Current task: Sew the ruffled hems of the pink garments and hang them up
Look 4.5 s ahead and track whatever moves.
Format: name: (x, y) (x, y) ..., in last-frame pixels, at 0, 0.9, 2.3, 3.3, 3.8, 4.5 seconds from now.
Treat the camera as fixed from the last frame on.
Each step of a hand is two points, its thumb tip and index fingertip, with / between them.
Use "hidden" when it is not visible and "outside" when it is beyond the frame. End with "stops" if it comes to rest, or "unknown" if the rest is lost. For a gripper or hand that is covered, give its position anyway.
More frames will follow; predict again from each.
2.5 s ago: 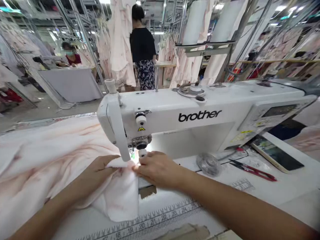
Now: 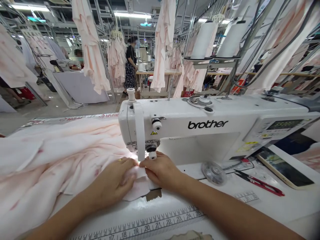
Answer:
pale pink printed garment: (67, 163) (81, 156) (65, 159) (61, 159) (63, 156) (51, 157)
left hand: (133, 174)/(136, 170) (135, 183)/(142, 184) (130, 169)/(141, 169) (123, 158)/(136, 159) (125, 156)/(137, 159) (119, 155)/(126, 159)
right hand: (145, 168)/(139, 168) (148, 188)/(148, 184) (142, 178)/(139, 175) (141, 175)/(144, 166) (141, 175)/(144, 166) (146, 164)/(149, 163)

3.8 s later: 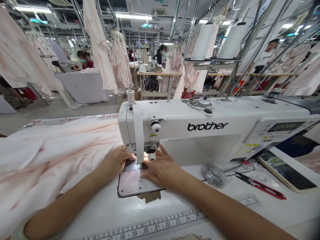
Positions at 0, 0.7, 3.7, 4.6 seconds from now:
pale pink printed garment: (62, 157) (52, 158) outside outside
left hand: (124, 158)/(137, 161) (119, 156)/(126, 160) (19, 161)/(19, 157) (79, 157)/(83, 155)
right hand: (141, 176)/(144, 167) (146, 165)/(149, 164) outside/(86, 235) outside

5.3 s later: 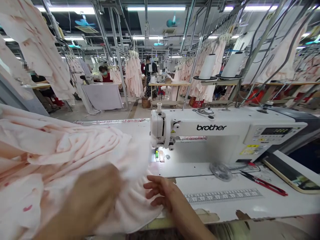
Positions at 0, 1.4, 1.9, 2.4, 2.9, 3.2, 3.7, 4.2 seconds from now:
pale pink printed garment: (78, 163) (89, 160) (85, 160) (82, 161) (80, 163) (80, 163) (90, 159) (112, 157)
left hand: (123, 188)/(118, 197) (138, 166)/(139, 167) (135, 166)/(133, 166) (139, 176)/(140, 177) (141, 179)/(140, 181) (141, 182)/(138, 185) (141, 166)/(137, 171) unknown
right hand: (163, 179)/(147, 180) (156, 184)/(148, 182) (136, 172)/(137, 176) (142, 181)/(143, 185) (142, 180)/(153, 192) (144, 188)/(136, 188) (152, 191)/(148, 188) (161, 178)/(159, 177)

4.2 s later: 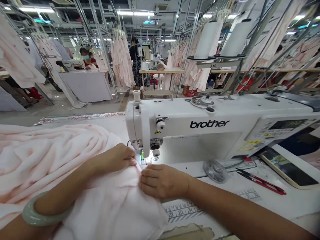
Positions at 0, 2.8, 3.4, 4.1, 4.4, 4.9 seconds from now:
pale pink printed garment: (75, 170) (84, 152) (86, 152) (85, 153) (88, 151) (91, 151)
right hand: (144, 189)/(143, 187) (140, 203)/(148, 201) (145, 196)/(153, 190) (146, 183)/(147, 175) (154, 161)/(154, 162) (149, 178)/(150, 178)

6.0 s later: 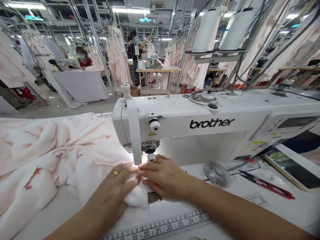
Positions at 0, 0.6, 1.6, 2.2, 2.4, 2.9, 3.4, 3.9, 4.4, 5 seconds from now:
pale pink printed garment: (67, 159) (65, 155) (70, 155) (63, 156) (65, 155) (64, 155) (67, 156) (67, 155) (64, 155) (63, 154)
left hand: (126, 188)/(142, 181) (119, 179)/(140, 172) (132, 185)/(138, 189) (133, 179)/(139, 182) (134, 177)/(140, 178) (137, 178)/(142, 174) (135, 181)/(139, 181) (136, 183)/(141, 182) (132, 177)/(141, 174) (131, 173)/(142, 170)
right hand: (144, 180)/(139, 176) (143, 175)/(143, 173) (146, 205)/(148, 196) (146, 202)/(147, 193) (146, 202)/(142, 192) (145, 197)/(144, 188) (146, 196)/(142, 186) (145, 183)/(148, 179) (143, 184)/(143, 173) (142, 181)/(141, 176)

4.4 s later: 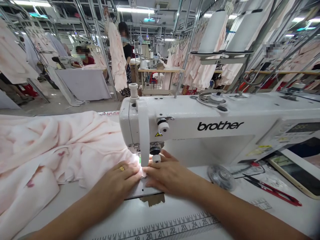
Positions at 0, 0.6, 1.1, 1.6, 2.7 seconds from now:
left hand: (135, 178)/(144, 175) (134, 173)/(145, 171) (134, 174)/(144, 172) (133, 162)/(141, 164) (129, 164)/(140, 161)

